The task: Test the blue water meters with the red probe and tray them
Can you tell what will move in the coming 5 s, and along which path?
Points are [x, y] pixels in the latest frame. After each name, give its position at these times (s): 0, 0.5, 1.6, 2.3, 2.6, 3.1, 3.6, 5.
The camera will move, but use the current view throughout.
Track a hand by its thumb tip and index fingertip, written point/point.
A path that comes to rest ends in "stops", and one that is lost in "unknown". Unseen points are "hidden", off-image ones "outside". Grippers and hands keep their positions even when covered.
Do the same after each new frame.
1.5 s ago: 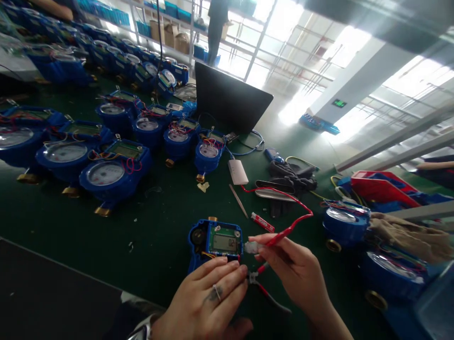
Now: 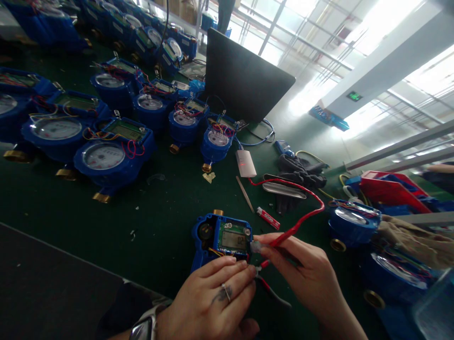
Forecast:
red probe cable with white plug: [321, 203] [315, 196] stops

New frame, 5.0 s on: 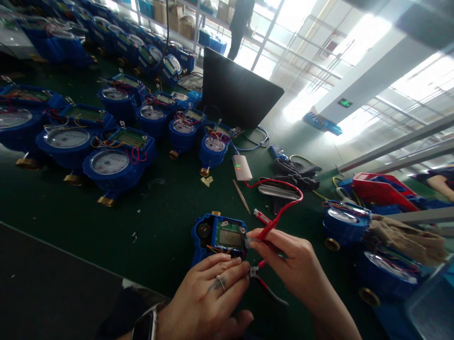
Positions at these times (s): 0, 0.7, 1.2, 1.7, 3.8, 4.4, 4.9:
blue water meter: [219, 246] [220, 249] [218, 250] [197, 223] hidden hidden hidden
red probe cable with white plug: [301, 194] [337, 199] [297, 216] stops
left hand: [257, 307]/[252, 283] [258, 312]/[254, 286] [246, 302]/[255, 283] [217, 255]/[230, 238] unknown
right hand: [253, 242]/[246, 242] [300, 233]/[293, 225] [248, 264]/[261, 232] [214, 246]/[216, 214] outside unknown

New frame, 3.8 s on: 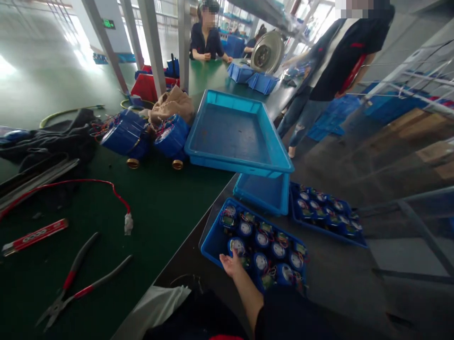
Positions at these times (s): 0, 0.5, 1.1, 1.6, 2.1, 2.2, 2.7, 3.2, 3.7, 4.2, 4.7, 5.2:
blue water meter with tape label: [237, 249] hidden hidden hidden hidden outside hidden hidden hidden hidden hidden outside

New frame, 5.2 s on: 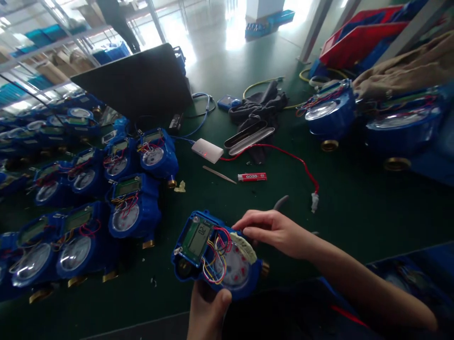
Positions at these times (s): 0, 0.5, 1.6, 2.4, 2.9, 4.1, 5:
left hand: [225, 288]/[219, 253] [226, 290]/[219, 259] [225, 288]/[214, 260] [224, 281]/[216, 242] [211, 278]/[213, 237] [209, 294]/[213, 241] [209, 292]/[213, 241]
right hand: [240, 231]/[233, 234] [233, 231]/[234, 238] [236, 236]/[239, 238] [225, 199]/[217, 195] [221, 199]/[215, 203] [220, 205]/[221, 216] [227, 201]/[221, 210]

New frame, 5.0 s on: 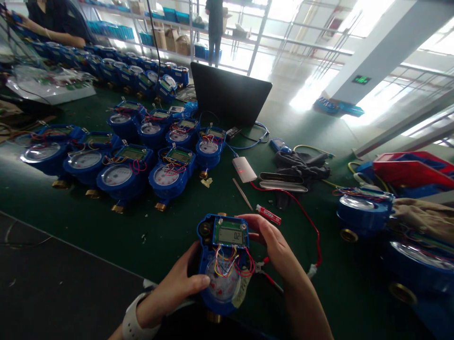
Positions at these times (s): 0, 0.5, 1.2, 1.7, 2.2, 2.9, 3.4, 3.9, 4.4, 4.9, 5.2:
red probe cable with white plug: [307, 213] [309, 218] [323, 217] [313, 213] [305, 209] stops
red and grey cutting pliers: [269, 271] [269, 271] [269, 271] [269, 271] [269, 271] [331, 271] [250, 310] [244, 314] [243, 312] [242, 309] [242, 307]
left hand: [209, 273]/[217, 239] [210, 272]/[214, 243] [207, 273]/[192, 230] [203, 266]/[195, 227] [202, 271]/[210, 276] [208, 269]/[216, 273] [210, 270]/[219, 273] [214, 278]/[223, 278] [214, 280]/[220, 278] [213, 280]/[217, 278] [211, 281]/[216, 279]
right hand: [259, 217]/[240, 220] [319, 258]/[327, 270] [305, 252]/[299, 242] [291, 250]/[283, 237] [291, 252]/[292, 246] [323, 274]/[317, 288] [261, 327]/[238, 337] [249, 326]/[231, 339] [248, 324]/outside [248, 319]/[235, 339] [246, 315]/outside

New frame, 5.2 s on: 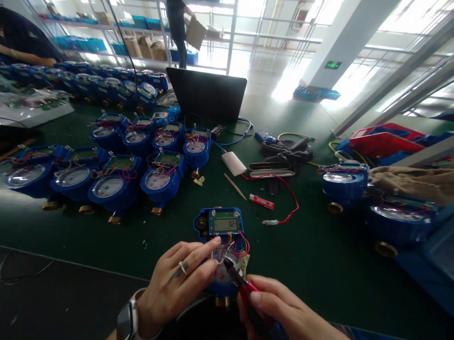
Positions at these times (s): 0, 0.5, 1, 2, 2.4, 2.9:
blue water meter with tape label: [223, 248] [223, 249] [224, 248] [221, 249] [222, 238] [225, 237]
red probe cable with white plug: [292, 191] [292, 191] [292, 191] [300, 180] [304, 174] [274, 175]
red and grey cutting pliers: [242, 284] [242, 284] [243, 284] [277, 257] stops
left hand: [211, 267]/[216, 265] [210, 267]/[215, 265] [210, 268]/[215, 266] [215, 277]/[212, 239] [263, 306]/[253, 254] [250, 271]/[252, 258]

